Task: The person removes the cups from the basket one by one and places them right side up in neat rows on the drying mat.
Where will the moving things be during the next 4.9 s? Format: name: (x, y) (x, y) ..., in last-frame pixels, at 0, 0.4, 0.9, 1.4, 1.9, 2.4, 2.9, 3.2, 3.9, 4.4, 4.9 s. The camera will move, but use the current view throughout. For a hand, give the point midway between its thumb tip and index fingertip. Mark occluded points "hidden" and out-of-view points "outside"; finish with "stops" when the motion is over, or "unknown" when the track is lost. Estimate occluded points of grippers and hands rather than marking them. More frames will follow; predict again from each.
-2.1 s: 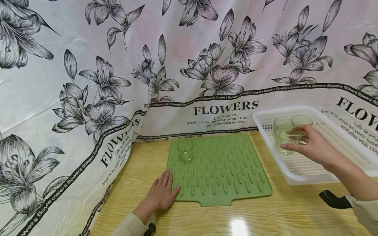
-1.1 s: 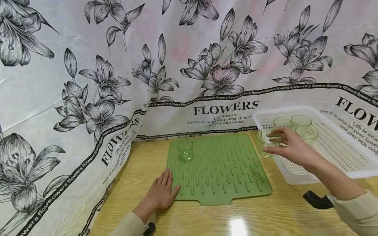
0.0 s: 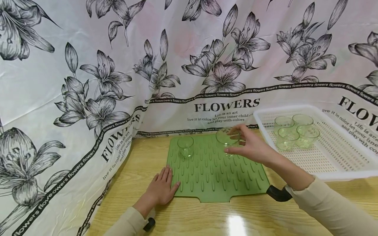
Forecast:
clear green glass cup: (228, 142) (216, 143) (203, 147) (193, 153) (188, 158) (186, 162) stops
right hand: (230, 140) (218, 142) (204, 146) (195, 154) (190, 157) (188, 160) (187, 161) (188, 161) (197, 158) (211, 155) (219, 151)

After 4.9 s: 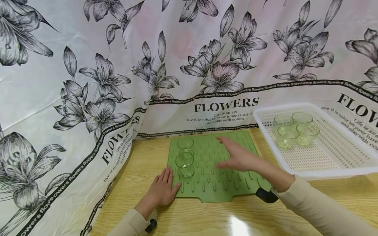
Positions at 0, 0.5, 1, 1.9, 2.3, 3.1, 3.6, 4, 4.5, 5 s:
right hand: (218, 150) (229, 146) (246, 142) (277, 128) (285, 125) (297, 120) (309, 116) (313, 119) (311, 121) (310, 127)

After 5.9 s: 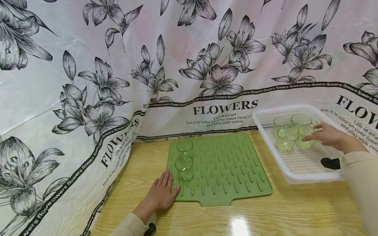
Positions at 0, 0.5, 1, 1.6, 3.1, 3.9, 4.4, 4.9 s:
clear green glass cup: hidden hidden (309, 136) (311, 132) (301, 121) (290, 121) (284, 122) (277, 126)

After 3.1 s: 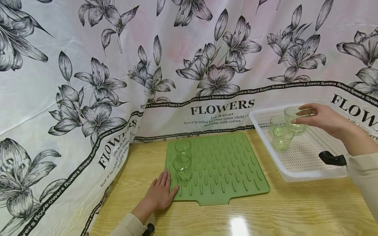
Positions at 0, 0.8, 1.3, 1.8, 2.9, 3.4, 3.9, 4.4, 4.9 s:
clear green glass cup: (296, 120) (285, 120) (280, 121) (272, 125) (253, 131) (244, 135) (234, 139) (226, 141) (218, 140)
right hand: (296, 114) (287, 115) (280, 117) (273, 121) (254, 128) (244, 132) (234, 137) (227, 139) (218, 138)

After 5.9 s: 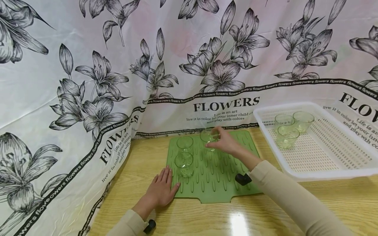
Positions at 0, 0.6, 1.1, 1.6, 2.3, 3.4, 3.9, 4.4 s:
right hand: (211, 139) (210, 141) (211, 140) (210, 140) (210, 141) (215, 139) (217, 138) (221, 138)

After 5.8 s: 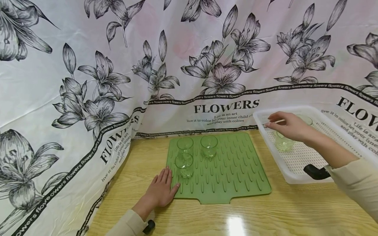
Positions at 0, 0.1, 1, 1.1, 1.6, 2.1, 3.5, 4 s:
right hand: (268, 121) (273, 120) (291, 122) (290, 124) (290, 131) (288, 135) (284, 135) (279, 133)

